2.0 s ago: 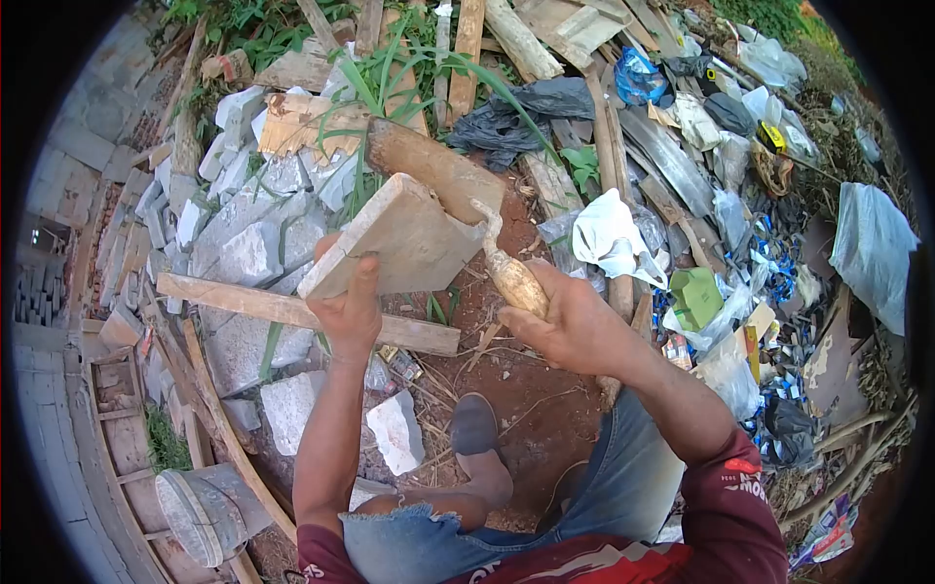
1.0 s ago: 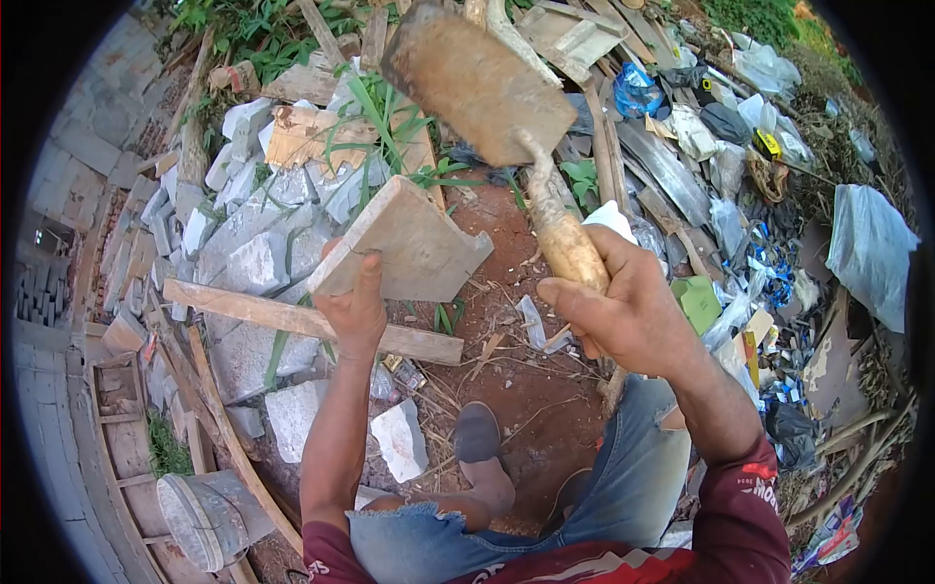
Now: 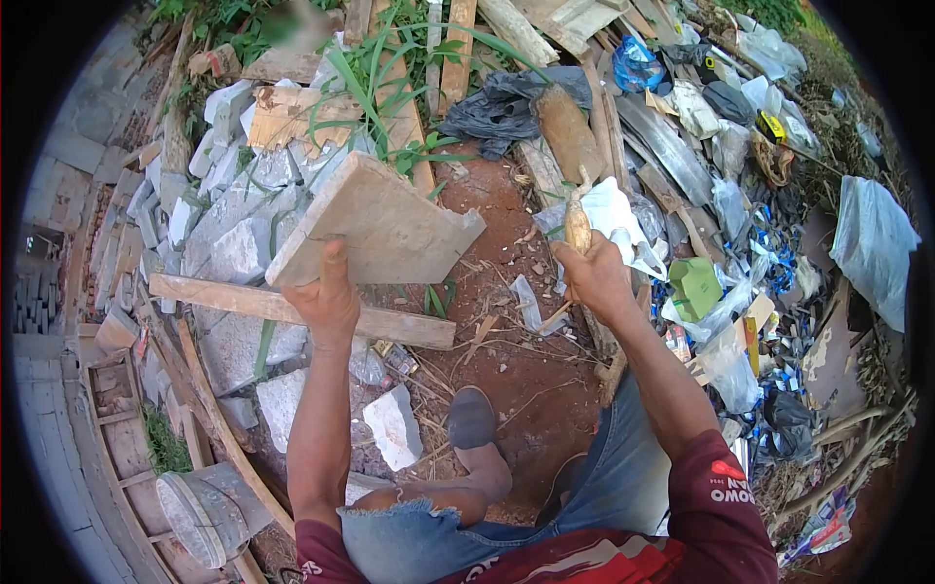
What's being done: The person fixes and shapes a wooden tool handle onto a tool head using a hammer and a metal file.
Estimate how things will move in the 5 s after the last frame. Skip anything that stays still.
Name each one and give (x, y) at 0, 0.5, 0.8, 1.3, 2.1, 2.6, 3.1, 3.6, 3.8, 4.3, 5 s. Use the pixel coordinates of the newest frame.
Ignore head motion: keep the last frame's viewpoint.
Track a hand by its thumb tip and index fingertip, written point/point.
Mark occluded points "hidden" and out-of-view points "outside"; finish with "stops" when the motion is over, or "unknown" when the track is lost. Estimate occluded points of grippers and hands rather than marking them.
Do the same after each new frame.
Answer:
rusty trowel with wooden handle: (576, 161) (594, 213) (689, 262) (660, 386) (681, 403) stops
wide flat wooden board: (374, 228) (340, 267) stops
thin wood sliver: hidden (474, 218) (511, 304) (548, 395) (553, 396) (557, 397) (582, 406) (575, 344) (576, 316) (593, 263) (643, 259)
claw hammer with wooden handle: hidden (629, 386) (629, 386) (629, 386) (629, 386) (629, 386) (629, 386) (624, 381) (627, 385) (678, 414) (664, 310)
left hand: (330, 244)/(323, 232) (237, 220)/(190, 232) (473, 229)/(457, 223) (518, 401)/(541, 391) (551, 410)/(565, 402) (551, 398)/(541, 396) (571, 401)/(561, 404) (555, 348)/(553, 343) (559, 330)/(560, 328) (583, 288)/(588, 290) (655, 315)/(656, 311)
right hand: (556, 247)/(568, 254) (597, 278)/(601, 294) (679, 325)/(682, 331) (628, 423)/(640, 421) (578, 418)/(586, 405) (558, 404)/(563, 399) (588, 399)/(579, 415) (645, 379)/(630, 387) (643, 375)/(636, 385) (684, 409)/(675, 407) (657, 346)/(664, 316)

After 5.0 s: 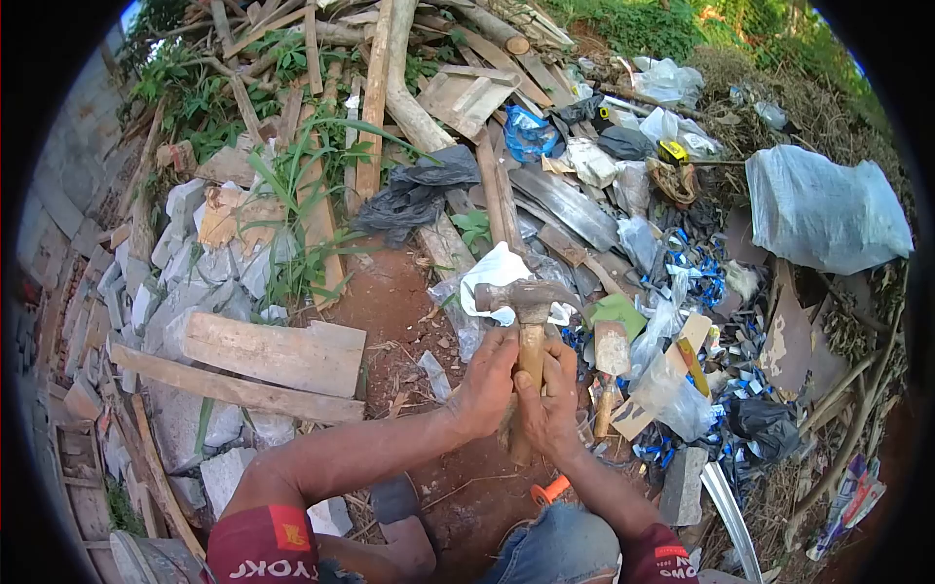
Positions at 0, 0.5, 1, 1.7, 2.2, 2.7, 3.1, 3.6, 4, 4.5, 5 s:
thin wood sliver: (481, 287) (508, 258) (416, 267) (363, 368) (369, 394) (376, 397) (406, 389) (407, 383) (396, 386) hidden hidden
claw hammer with wooden handle: (529, 336) (457, 321) (317, 352) (327, 360) (337, 376) (347, 390) (379, 394) (375, 401) (358, 370) (386, 358) (382, 346)
left hand: (519, 342)/(527, 341) (482, 380)/(472, 292) (358, 365)/(330, 370) (347, 378)/(339, 363) (326, 394)/(321, 369) (335, 407)/(333, 392) (373, 414)/(380, 405) (371, 424)/(380, 415) (375, 380)/(381, 370) (392, 372)/(389, 360) (390, 356)/(380, 345)
right hand: (524, 370)/(530, 341) (467, 303)/(458, 270) (427, 297)/(411, 261) (392, 380)/(390, 358) (402, 409)/(400, 389) (415, 415)/(409, 401) (427, 391)/(439, 379) (424, 382)/(438, 369) (414, 384)/(416, 375) (419, 371)/(422, 364) (407, 353)/(419, 346)

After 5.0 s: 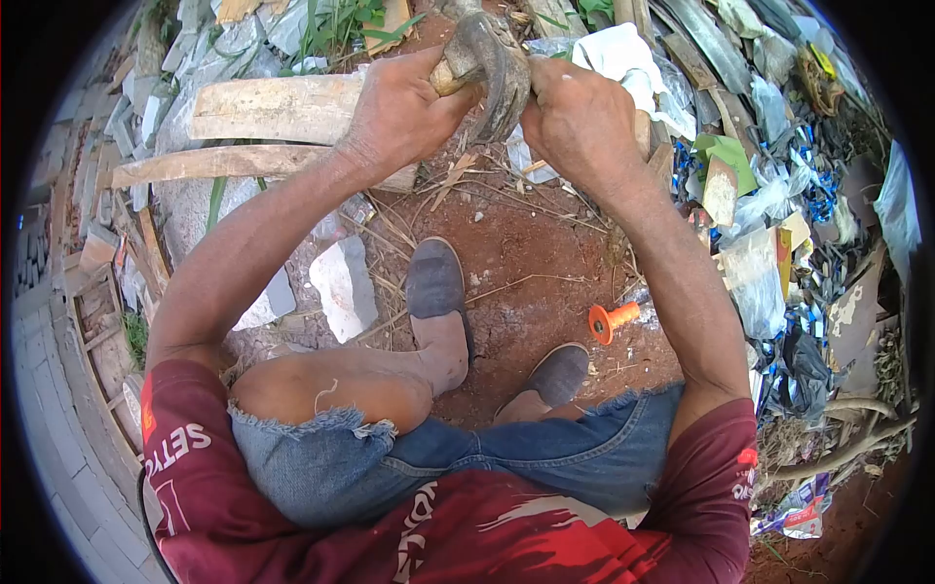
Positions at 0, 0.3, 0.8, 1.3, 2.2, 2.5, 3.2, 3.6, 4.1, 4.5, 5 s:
thin wood sliver: hidden hidden (521, 68) (653, 13) (564, 71) (564, 76) (569, 69) (562, 68) (531, 62) (546, 63) (572, 71)
claw hammer with wooden handle: (476, 73) (427, 79) (462, 77) (521, 47) (534, 111) (536, 112) (553, 89) (560, 112) (544, 101) (556, 102) (589, 77)
metal chisel with orange grip: (625, 314) (625, 314) (625, 314) (625, 314) (625, 314) (625, 314) (625, 314) (625, 314) (625, 314) (631, 314) (710, 164)
left hand: (488, 88)/(472, 74) (464, 71)/(449, 85) (523, 83)/(516, 80) (549, 55)/(543, 35) (566, 117)/(566, 98) (568, 116)/(568, 98) (581, 89)/(566, 62) (559, 79)/(562, 63) (530, 75)/(531, 57) (543, 82)/(545, 62) (566, 87)/(567, 70)
right hand: (515, 89)/(533, 86) (533, 69)/(537, 80) (542, 61)/(524, 58) (681, 11)/(662, 13) (577, 64)/(571, 60) (577, 69)/(575, 66) (581, 67)/(579, 55) (606, 69)/(609, 61) (633, 298)/(635, 319) (618, 307)/(624, 315) (700, 199)/(719, 162)

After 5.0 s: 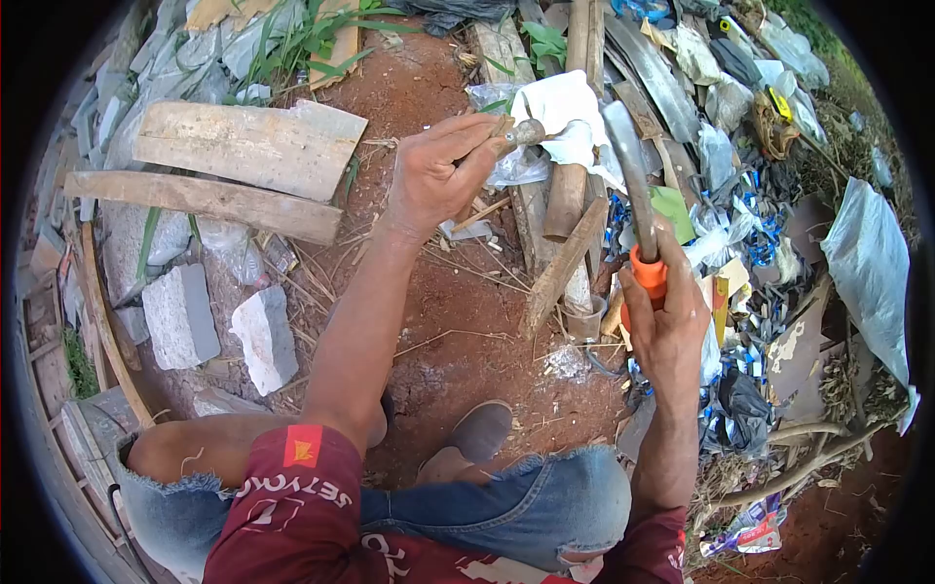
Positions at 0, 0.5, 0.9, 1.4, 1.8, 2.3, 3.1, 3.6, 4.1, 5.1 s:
claw hammer with wooden handle: (522, 134) (519, 135) (526, 133) (529, 140) (523, 132) (525, 135) (507, 156) (511, 157) (502, 167) (512, 176)
metal chisel with orange grip: (643, 241) (588, 195) (611, 187) (648, 158) (629, 176) (582, 172) (668, 165) (593, 169) (681, 181) (706, 192)
left hand: (495, 145)/(499, 126) (492, 144)/(497, 125) (497, 148)/(500, 128) (505, 157)/(509, 139) (516, 162)/(514, 144) (520, 160)/(518, 142) (519, 172)/(491, 147) (523, 169)/(495, 144) (506, 191)/(484, 162) (515, 196)/(490, 167)
right hand: (629, 269)/(654, 231) (594, 255)/(601, 192) (600, 248)/(616, 181) (622, 215)/(654, 155) (609, 211)/(646, 163) (600, 220)/(613, 162) (640, 178)/(694, 126) (610, 212)/(621, 154) (633, 203)/(666, 149) (652, 207)/(686, 153)

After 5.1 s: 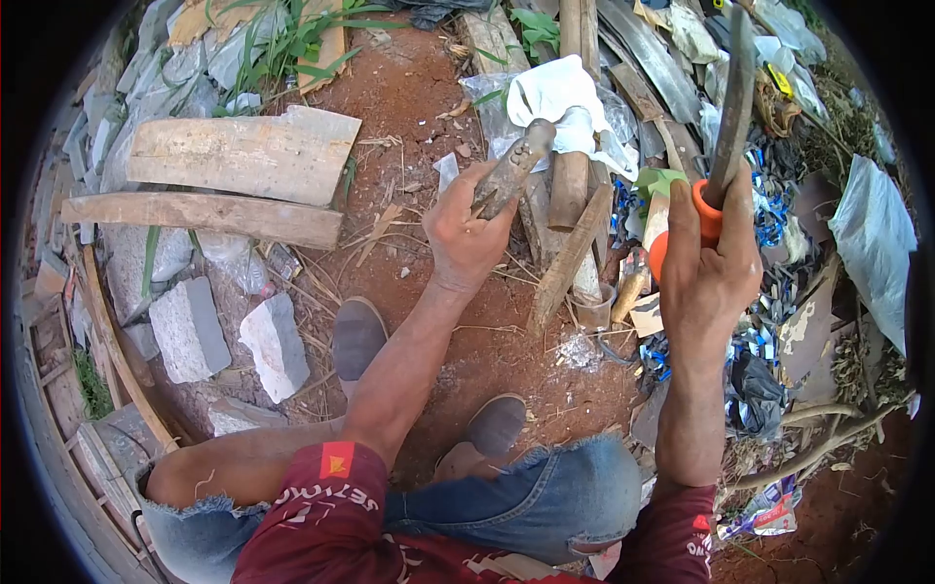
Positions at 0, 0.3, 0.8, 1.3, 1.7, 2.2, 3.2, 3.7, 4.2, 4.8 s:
metal chisel with orange grip: (714, 187) (710, 190) (597, 186) (732, 192) (593, 187) (732, 158) (696, 179) (594, 174) (567, 181) (561, 184)
right hand: (657, 197)/(691, 141) (660, 192)/(698, 144) (618, 227)/(609, 173) (645, 194)/(674, 141) (603, 214)/(597, 165) (687, 183)/(731, 143) (656, 195)/(707, 156) (622, 210)/(630, 155) (598, 214)/(597, 168) (609, 218)/(602, 160)

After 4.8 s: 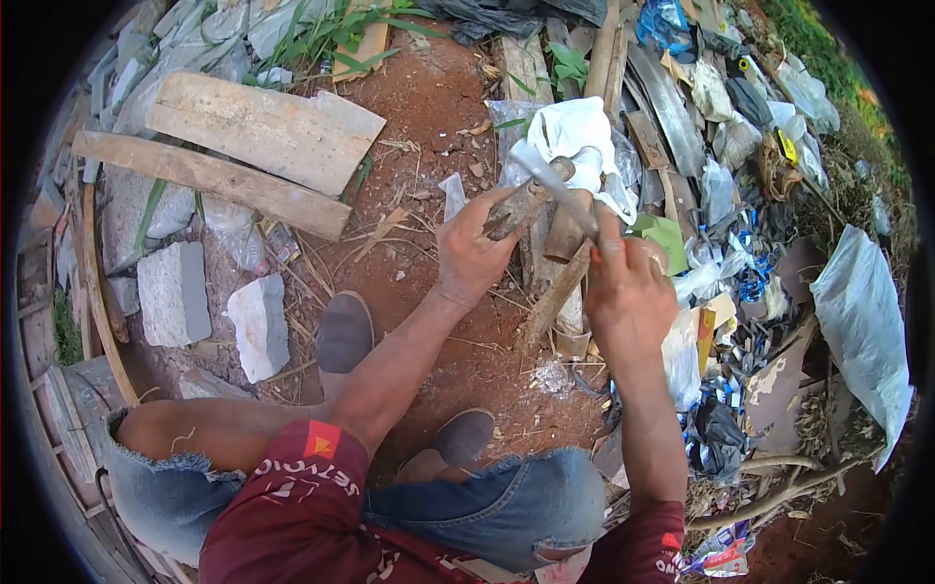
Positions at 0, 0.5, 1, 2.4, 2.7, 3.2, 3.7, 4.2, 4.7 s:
rusty trowel with wooden handle: (653, 258) (653, 258) (653, 258) (653, 258) (653, 258) (653, 258) (653, 258) (653, 258) (657, 292)
claw hammer with wooden handle: (526, 200) (532, 207) (529, 205) (398, 207) (401, 259) (436, 315) (448, 320) stops
metal chisel with orange grip: (584, 222) (638, 233) (633, 241) (520, 396) stops
short rough wooden beam: (555, 295) (555, 295) (555, 295) (555, 295) (555, 295) (555, 295) (555, 295) (577, 228) (557, 212)
left hand: (529, 218)/(509, 189) (529, 234)/(512, 203) (527, 226)/(511, 194) (348, 162)/(352, 159) (375, 196)/(380, 198) (431, 242)/(425, 237) (493, 295)/(495, 289) (566, 175)/(571, 165) (553, 297)/(554, 288)
right hand: (607, 256)/(611, 204) (626, 257)/(656, 215) (612, 262)/(641, 225) (523, 335)/(528, 330) (480, 288)/(481, 276) (480, 228)/(484, 221) (507, 341)/(515, 331) (551, 373)/(557, 371) (599, 317)/(619, 324)

